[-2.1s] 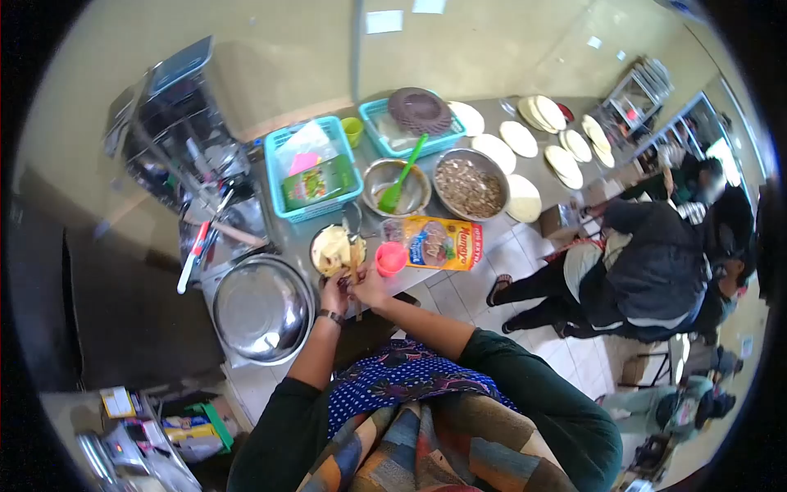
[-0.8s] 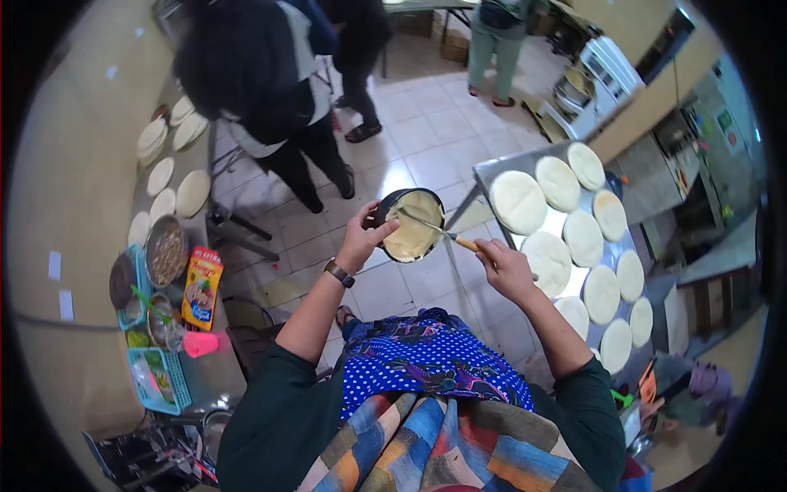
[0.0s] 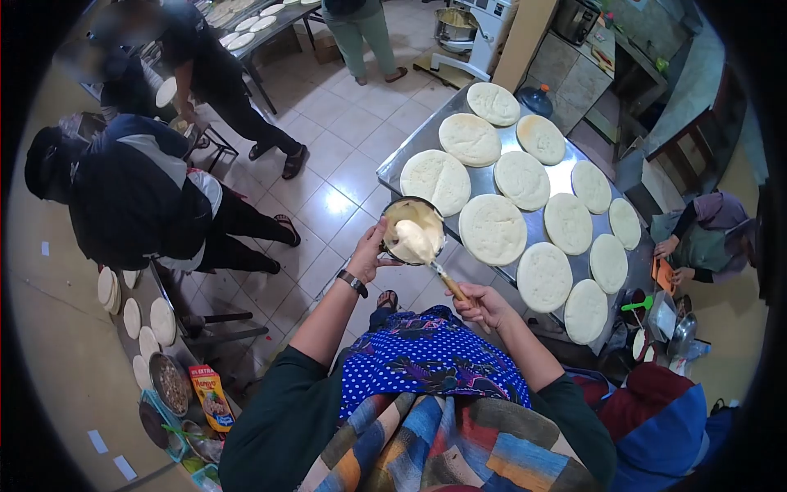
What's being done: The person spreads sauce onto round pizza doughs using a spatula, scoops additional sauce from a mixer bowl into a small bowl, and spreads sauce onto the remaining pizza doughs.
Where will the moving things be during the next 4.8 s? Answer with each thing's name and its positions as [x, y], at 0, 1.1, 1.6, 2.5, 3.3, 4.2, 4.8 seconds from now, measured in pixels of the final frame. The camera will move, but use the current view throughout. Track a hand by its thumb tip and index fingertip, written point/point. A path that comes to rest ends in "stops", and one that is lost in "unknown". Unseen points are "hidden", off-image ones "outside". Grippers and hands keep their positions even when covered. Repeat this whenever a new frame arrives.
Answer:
small dark bowl with red interior: [412, 231] [382, 191] [441, 203] [430, 214] [479, 225] [503, 240] [504, 239]
metal spatula with wooden handle: [440, 271] [449, 212] [476, 230] [502, 260] [518, 245] [560, 304] [540, 289]
left hand: [384, 219]/[391, 226] [363, 179]/[362, 186] [437, 189]/[429, 180] [414, 194]/[410, 206] [486, 213]/[474, 196] [499, 216]/[488, 226] [505, 207]/[491, 216]
right hand: [463, 286]/[448, 293] [461, 230]/[451, 228] [495, 248]/[495, 240] [501, 283]/[510, 274] [534, 271]/[530, 247] [556, 327]/[563, 319] [547, 312]/[552, 300]

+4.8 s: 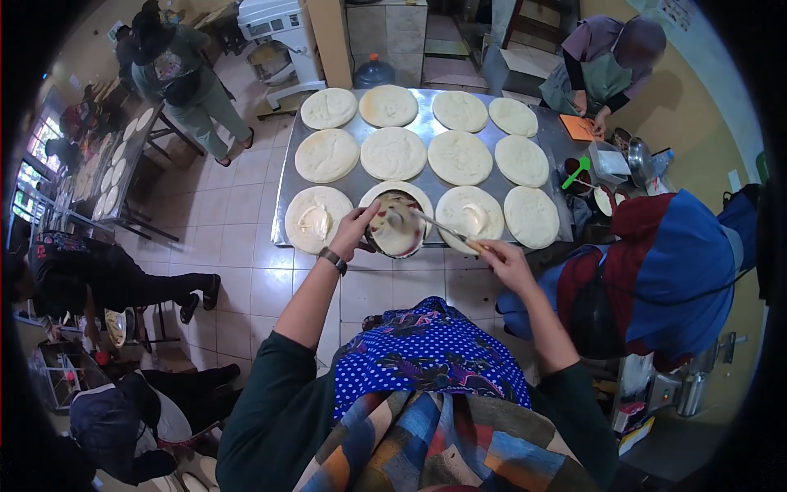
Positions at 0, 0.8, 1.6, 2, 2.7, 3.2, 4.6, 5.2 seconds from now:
small dark bowl with red interior: [396, 224] [410, 207] [481, 210] [463, 205] [391, 226] [273, 327] [138, 224] [145, 149]
metal spatula with wooden handle: [462, 239] [438, 249] [549, 237] [540, 246] [522, 237] [340, 250] [191, 170] hidden
left hand: [374, 200]/[374, 212] [401, 208]/[386, 190] [463, 196]/[459, 207] [435, 194]/[442, 198] [361, 230]/[369, 231] [250, 342]/[270, 331] [126, 234]/[138, 232] [135, 151]/[147, 157]
right hand: [484, 253]/[480, 239] [453, 255]/[444, 252] [549, 254]/[546, 247] [543, 263]/[546, 250] [534, 249]/[525, 243] [355, 255]/[349, 252] [195, 170]/[197, 173] [207, 143]/[214, 141]

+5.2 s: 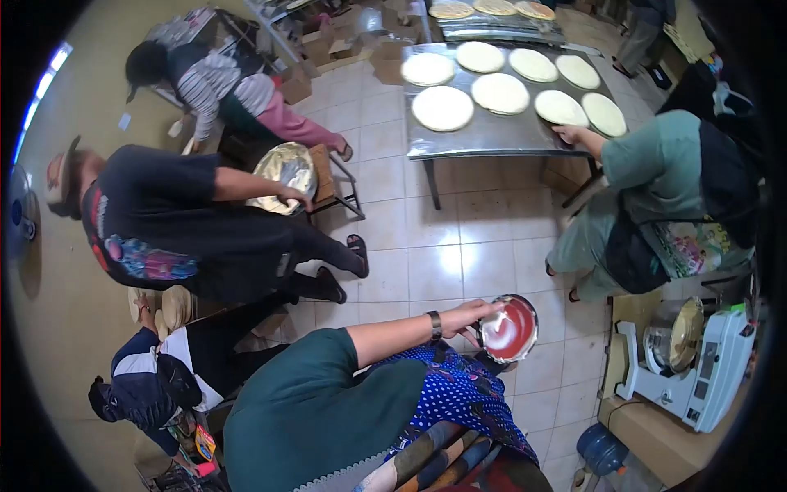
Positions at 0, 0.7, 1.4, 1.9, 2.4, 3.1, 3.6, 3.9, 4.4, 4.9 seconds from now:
small dark bowl with red interior: [507, 328] [690, 370] [683, 343] [673, 333] [672, 310] [668, 301] [683, 319] [687, 319] [679, 306] [678, 298]
metal spatula with wooden handle: hidden hidden hidden [659, 381] [661, 365] [662, 345] [673, 353] [679, 350] [671, 351] [664, 352]
left hand: [501, 303]/[495, 312] [700, 356]/[686, 360] [690, 351]/[688, 322] [681, 326]/[666, 318] [679, 304]/[665, 294] [675, 293]/[662, 287] [689, 313]/[678, 307] [691, 310]/[683, 309] [685, 291]/[674, 295] [682, 286]/[674, 287]
right hand: [525, 393]/[524, 406] [632, 420]/[630, 420] [660, 323]/[660, 319] [658, 391]/[656, 392] [670, 364]/[671, 368] [663, 343]/[659, 346] [672, 364]/[670, 364] [677, 365]/[681, 357] [656, 363]/[658, 361] [666, 350]/[662, 354]

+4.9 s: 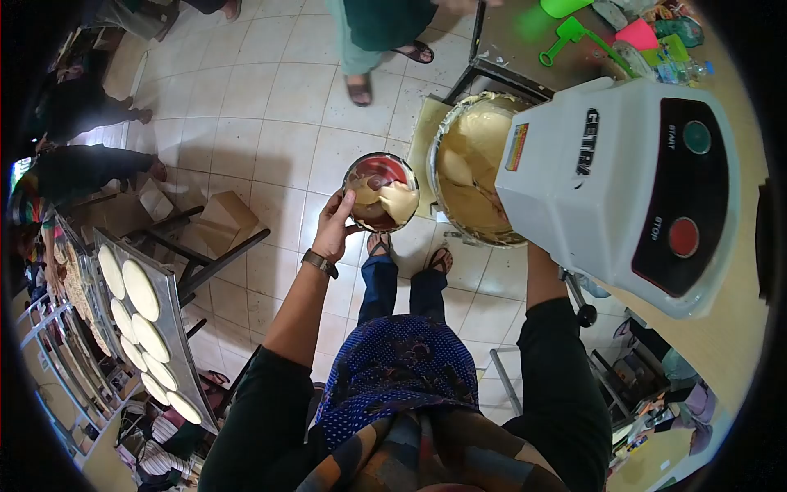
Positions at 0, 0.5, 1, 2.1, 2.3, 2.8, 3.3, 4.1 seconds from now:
small dark bowl with red interior: [380, 193] [448, 187] [402, 183] [455, 189] [440, 187] [413, 196] [404, 194] [424, 202]
metal spatula with wooden handle: [492, 200] [478, 229] hidden [488, 232] [512, 241] [480, 208] [491, 207] [501, 245]
left hand: [350, 191]/[357, 189] [426, 185]/[420, 176] [366, 177]/[382, 180] [434, 187]/[431, 179] [412, 181]/[414, 179] [377, 192]/[390, 192] [373, 197]/[380, 191] [388, 200]/[399, 199]
right hand: [492, 198]/[494, 202] [499, 247]/[497, 233] [509, 208]/[519, 203] [505, 248]/[502, 236] [532, 265]/[525, 252] [482, 191]/[484, 177] [524, 224]/[524, 213] [526, 267]/[519, 254]

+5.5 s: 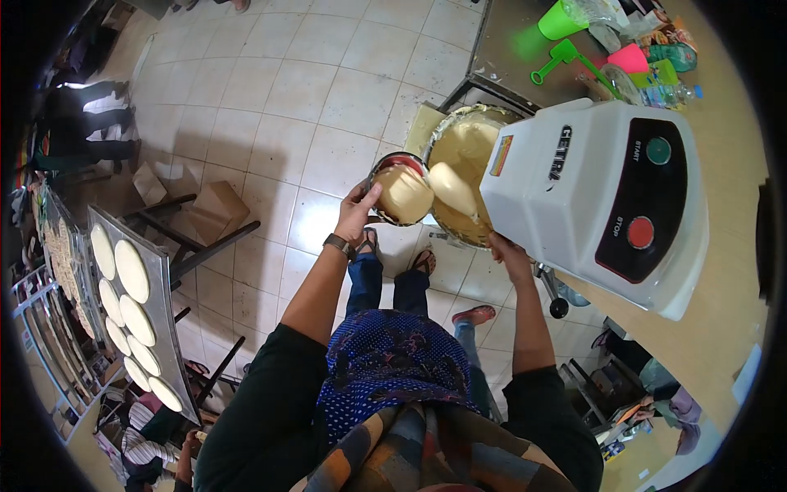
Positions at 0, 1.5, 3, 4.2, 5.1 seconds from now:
small dark bowl with red interior: [401, 189] [385, 202] [379, 203] [414, 204] [383, 204]
metal spatula with wooden handle: [477, 220] [467, 188] [453, 188] [489, 250] [468, 195]
left hand: [379, 185]/[379, 181] [349, 191]/[366, 193] [340, 192]/[361, 192] [379, 191]/[394, 193] [345, 194]/[365, 196]
right hand: [492, 237]/[488, 237] [489, 199]/[482, 200] [449, 186]/[452, 194] [507, 276]/[504, 261] [479, 197]/[476, 200]

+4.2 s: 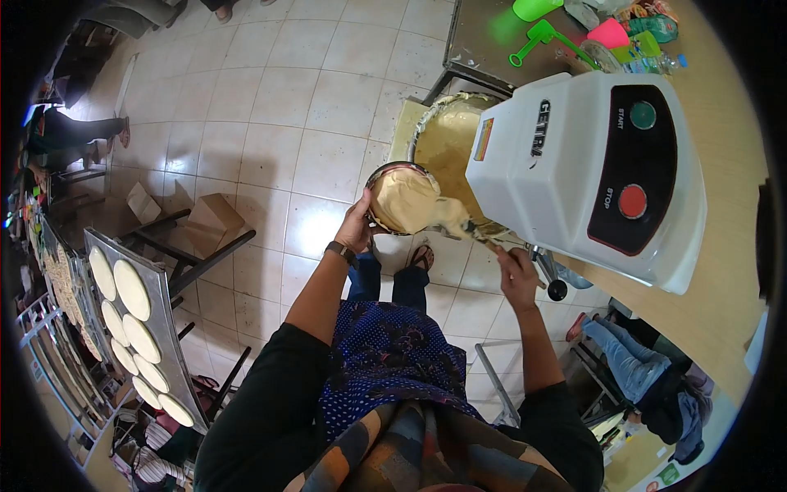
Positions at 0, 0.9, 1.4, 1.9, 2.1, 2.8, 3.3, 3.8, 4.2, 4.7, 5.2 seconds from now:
small dark bowl with red interior: [402, 198] [371, 201] [405, 198] [414, 196] [415, 196] [421, 211] [394, 274] [503, 406] outside outside outside
metal spatula with wooden handle: [482, 239] [457, 185] [455, 232] [480, 257] [491, 249] [493, 277] [534, 328] [496, 480] outside outside outside
left hand: [364, 188]/[382, 189] [331, 195]/[353, 194] [375, 193]/[381, 192] [378, 190]/[395, 191] [380, 192]/[394, 193] [380, 201]/[397, 199] [360, 249]/[389, 245] [536, 392]/[524, 385] outside outside outside
right hand: [502, 263]/[498, 248] [469, 186]/[466, 190] [468, 252]/[468, 238] [498, 278]/[498, 267] [501, 273]/[503, 260] [514, 291]/[503, 286] [536, 348]/[525, 344] [479, 491]/[487, 480] outside outside outside

